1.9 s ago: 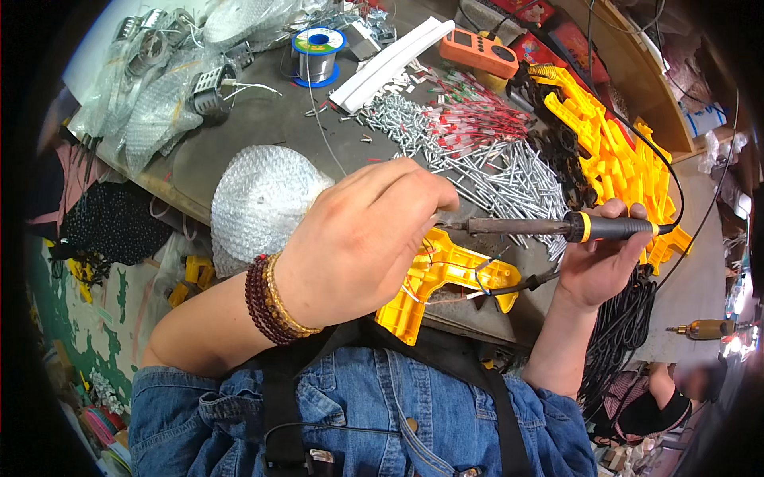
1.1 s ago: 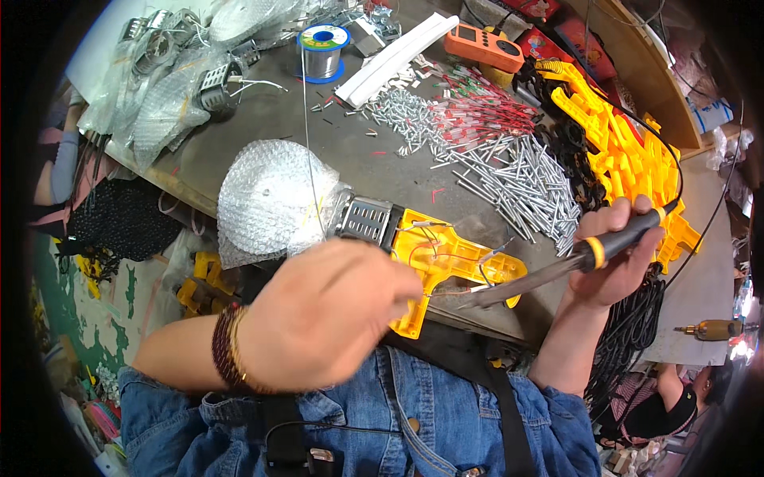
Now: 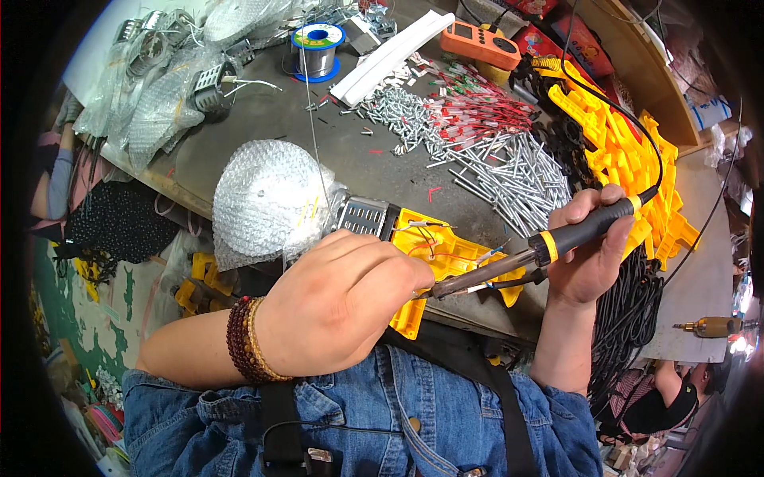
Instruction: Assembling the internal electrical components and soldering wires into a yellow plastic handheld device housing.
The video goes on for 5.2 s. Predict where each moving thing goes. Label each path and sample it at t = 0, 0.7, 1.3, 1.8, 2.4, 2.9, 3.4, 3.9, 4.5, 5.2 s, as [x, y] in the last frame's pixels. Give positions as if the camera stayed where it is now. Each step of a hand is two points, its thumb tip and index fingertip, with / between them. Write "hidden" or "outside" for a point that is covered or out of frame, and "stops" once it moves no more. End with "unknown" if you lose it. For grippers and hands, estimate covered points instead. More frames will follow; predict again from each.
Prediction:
black and yellow soldering iron: [537, 250] [620, 252] [578, 65] [553, 67] stops
yellow housing with bubble-wrapped head: [430, 248] [430, 248] [430, 248] [426, 250] [426, 249] [423, 246] [426, 246] [431, 250] [426, 233] [433, 235]
strand of solder wire: [322, 185] [346, 170] [368, 157] stops
left hand: [401, 298]/[417, 280] [374, 211]/[432, 165] outside [388, 287]/[408, 272] [398, 280]/[405, 268] [398, 280]/[406, 266] [399, 281]/[404, 267] [391, 266]/[407, 243] [367, 273]/[414, 227] [363, 33]/[362, 31]
right hand: [636, 225]/[607, 193] [689, 272]/[682, 231] [595, 69]/[601, 66] [489, 300]/[496, 279] [463, 276]/[469, 258] [460, 285]/[465, 270] [461, 275]/[466, 261] [457, 297]/[465, 274] [406, 285]/[409, 269] [451, 283]/[450, 263]

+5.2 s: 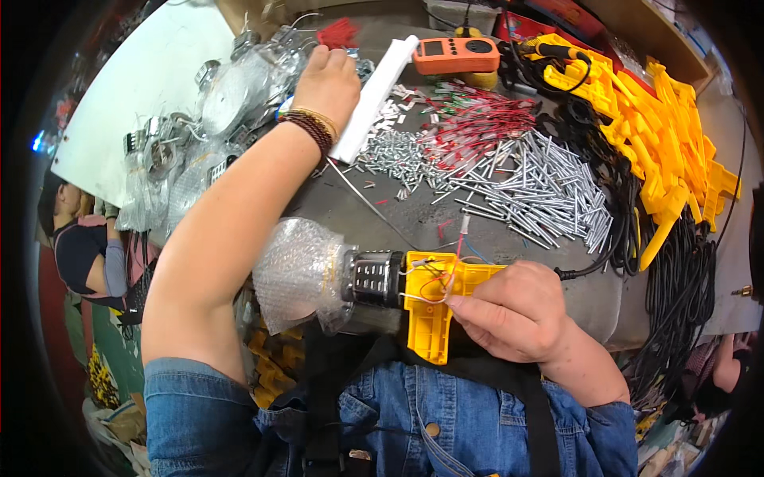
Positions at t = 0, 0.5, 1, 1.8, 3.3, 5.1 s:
yellow housing with bubble-wrapped head: [430, 281] [440, 284] [422, 277] [422, 277] [428, 276] [441, 263]
metal thermostat switch with white lead: hidden outside [556, 307] [427, 358] [554, 271] [532, 270]
left hand: [346, 85]/[345, 83] outside [520, 354]/[542, 349] [381, 372]/[383, 361] [380, 317]/[383, 252] [413, 291]/[419, 266]
right hand: [467, 316]/[456, 301] [463, 325]/[452, 315] [581, 318]/[520, 275] [464, 378]/[445, 365] [485, 322]/[450, 292] [519, 289]/[513, 271]

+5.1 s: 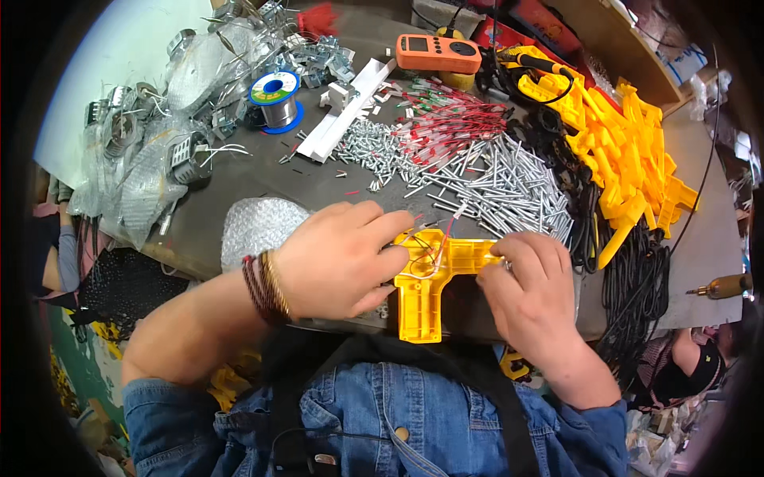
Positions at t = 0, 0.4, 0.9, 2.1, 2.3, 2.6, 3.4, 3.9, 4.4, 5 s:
black and yellow soldering iron: [521, 60] [521, 60] [521, 60] [521, 60] [521, 60] [521, 60] [531, 58] [600, 147] [531, 237] [517, 237]
strand of solder wire: [283, 204] [283, 204] [283, 204] [283, 204] [283, 204] [271, 200] [239, 188] [242, 193] [273, 216] [280, 219]
metal thermostat switch with white lead: [506, 265] [503, 293] [464, 293] [429, 312] [429, 313] [427, 305] stops
left hand: [386, 286]/[394, 259] [420, 306]/[425, 294] [415, 320]/[414, 314] [411, 328]/[409, 311] [412, 328]/[411, 313] [355, 244]/[347, 213] [371, 295]/[367, 283] [374, 300]/[405, 285] [384, 285]/[405, 258] [385, 283]/[403, 260]
right hand: [493, 283]/[487, 266] [473, 320]/[499, 270] [460, 319]/[467, 265] [435, 327]/[426, 295] [437, 323]/[427, 290] [604, 206]/[605, 174] [553, 61]/[556, 52] [681, 193]/[673, 164] [595, 200]/[574, 191] [590, 204]/[569, 190]

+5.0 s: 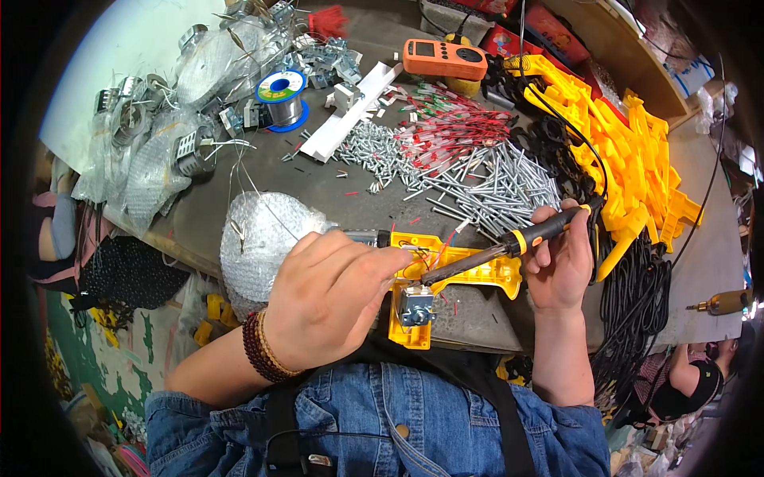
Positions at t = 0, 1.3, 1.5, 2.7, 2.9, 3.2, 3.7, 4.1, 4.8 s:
strand of solder wire: [275, 215] [260, 212] stops
left hand: [376, 285]/[394, 262] [344, 243]/[360, 201] [402, 260]/[409, 244] [395, 281]/[404, 278] [400, 282]/[406, 277] [400, 274]/[403, 263] [402, 268]/[414, 240] [402, 261]/[421, 232] [404, 259]/[425, 234]

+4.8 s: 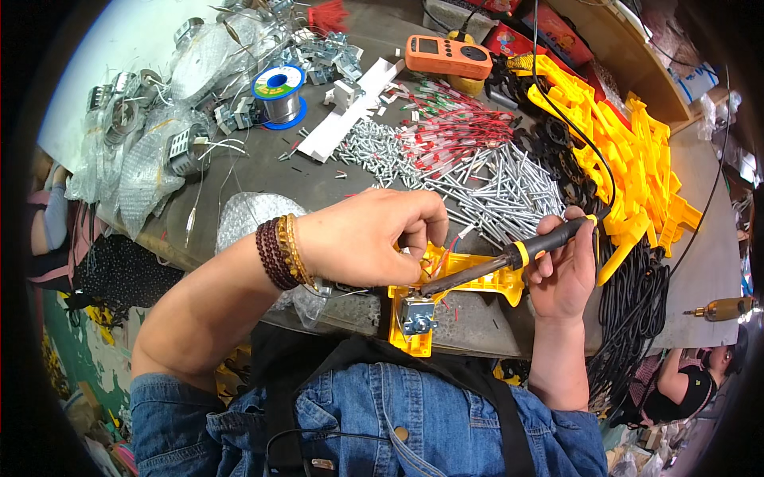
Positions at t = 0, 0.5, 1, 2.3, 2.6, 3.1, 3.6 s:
black and yellow soldering iron: [513, 255] [516, 256] [519, 257] [553, 255] [546, 257] [538, 257] [539, 257]

